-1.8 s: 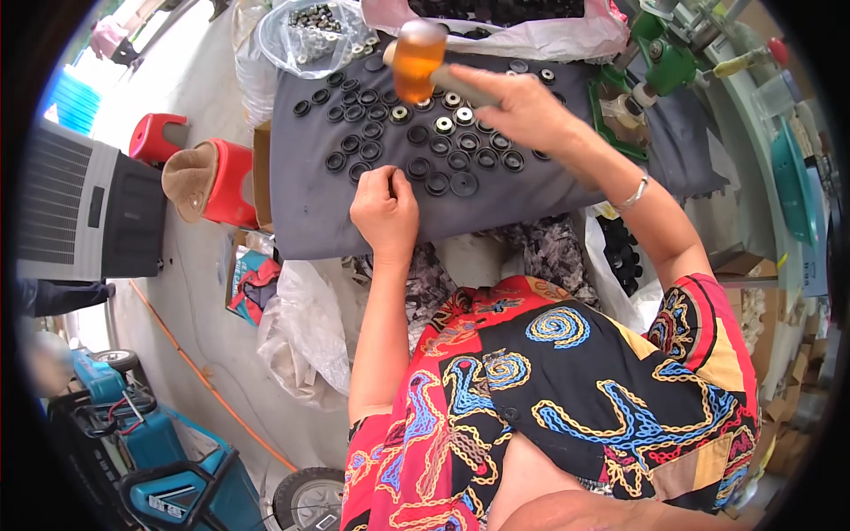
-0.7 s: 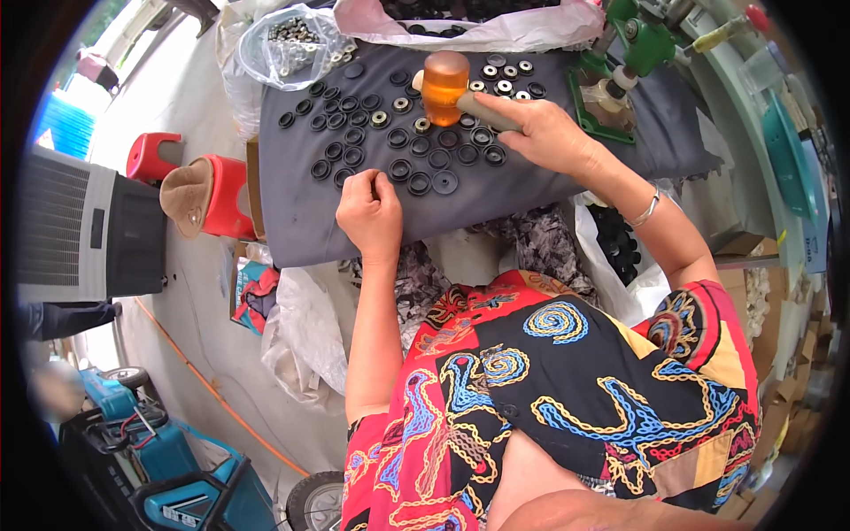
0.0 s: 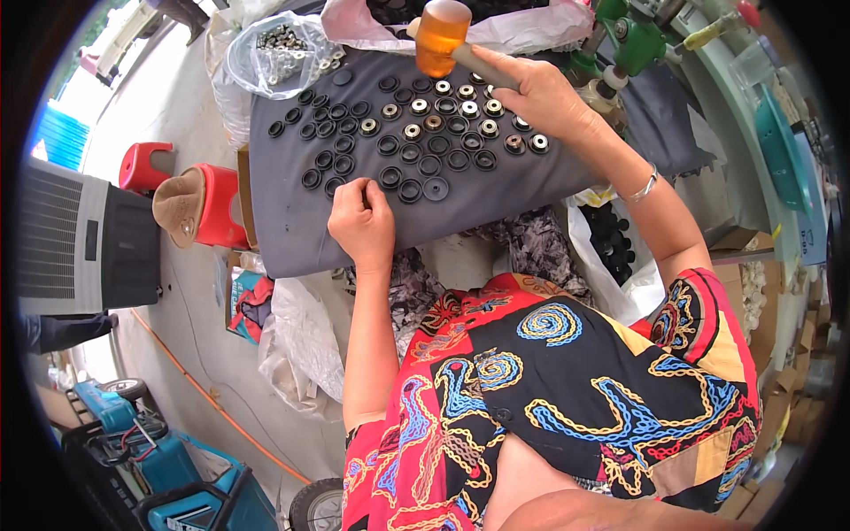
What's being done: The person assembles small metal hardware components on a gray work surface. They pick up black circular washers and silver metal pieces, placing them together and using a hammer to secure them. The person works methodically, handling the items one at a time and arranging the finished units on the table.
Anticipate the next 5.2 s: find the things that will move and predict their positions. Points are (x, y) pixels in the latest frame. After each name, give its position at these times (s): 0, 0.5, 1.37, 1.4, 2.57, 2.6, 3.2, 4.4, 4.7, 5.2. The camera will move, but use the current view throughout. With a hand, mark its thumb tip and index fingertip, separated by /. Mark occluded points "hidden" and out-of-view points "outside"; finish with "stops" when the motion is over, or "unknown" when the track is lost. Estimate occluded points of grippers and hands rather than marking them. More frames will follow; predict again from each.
mallet with amber head and wooden handle: (462, 52) (465, 70) (494, 73) (497, 70) (512, 113) (514, 117) (524, 89) (523, 79) stops
right hand: (498, 96)/(473, 51) (502, 101)/(477, 62) (526, 111)/(505, 66) (528, 112)/(507, 65) (552, 154)/(530, 107) (550, 156)/(528, 110) (555, 130)/(536, 85) (556, 122)/(538, 78) (552, 115)/(533, 73) (553, 116)/(533, 74)

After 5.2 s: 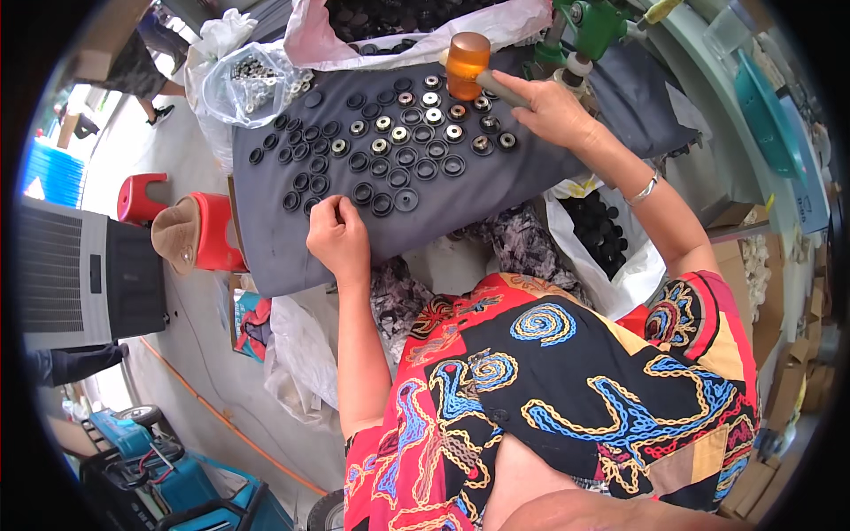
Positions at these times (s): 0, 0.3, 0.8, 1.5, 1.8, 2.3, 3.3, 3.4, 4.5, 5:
mallet with amber head and wooden handle: (485, 78) (522, 68) (645, 107) (623, 101) (623, 101) (627, 105) (550, 60) (487, 76) (438, 65) (437, 68)
left hand: (340, 198)/(339, 200) (341, 198)/(340, 199) (407, 104)/(407, 97) (427, 99)/(431, 92) (438, 101)/(439, 91) (453, 103)/(453, 96) (356, 197)/(353, 207) (362, 195)/(358, 204) (363, 198)/(362, 207) (365, 200)/(364, 209)
right hand: (519, 110)/(493, 71) (541, 113)/(540, 68) (624, 121)/(623, 116) (609, 111)/(608, 113) (609, 111)/(610, 111) (615, 118)/(613, 116) (559, 112)/(568, 60) (523, 121)/(503, 67) (476, 95)/(449, 59) (475, 97)/(448, 63)

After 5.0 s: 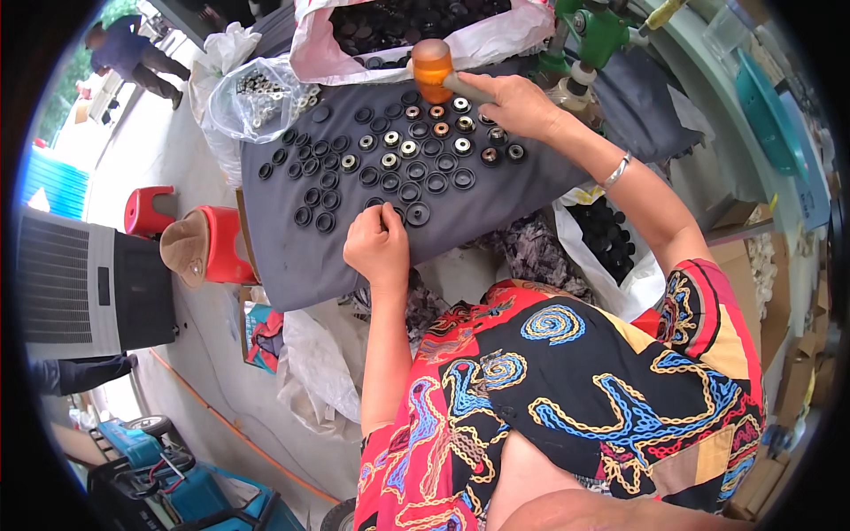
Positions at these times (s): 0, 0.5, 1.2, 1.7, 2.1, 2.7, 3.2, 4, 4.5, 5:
mallet with amber head and wooden handle: (450, 81) (486, 109) (520, 125) (517, 124) (514, 122) (517, 140) (514, 134) (484, 126) (536, 134) (541, 143)
right hand: (487, 108)/(460, 76) (524, 138)/(498, 99) (556, 157)/(532, 112) (554, 160)/(530, 117) (551, 154)/(527, 111) (556, 177)/(528, 135) (554, 174)/(528, 130) (525, 161)/(496, 118) (573, 176)/(549, 131) (574, 180)/(555, 136)

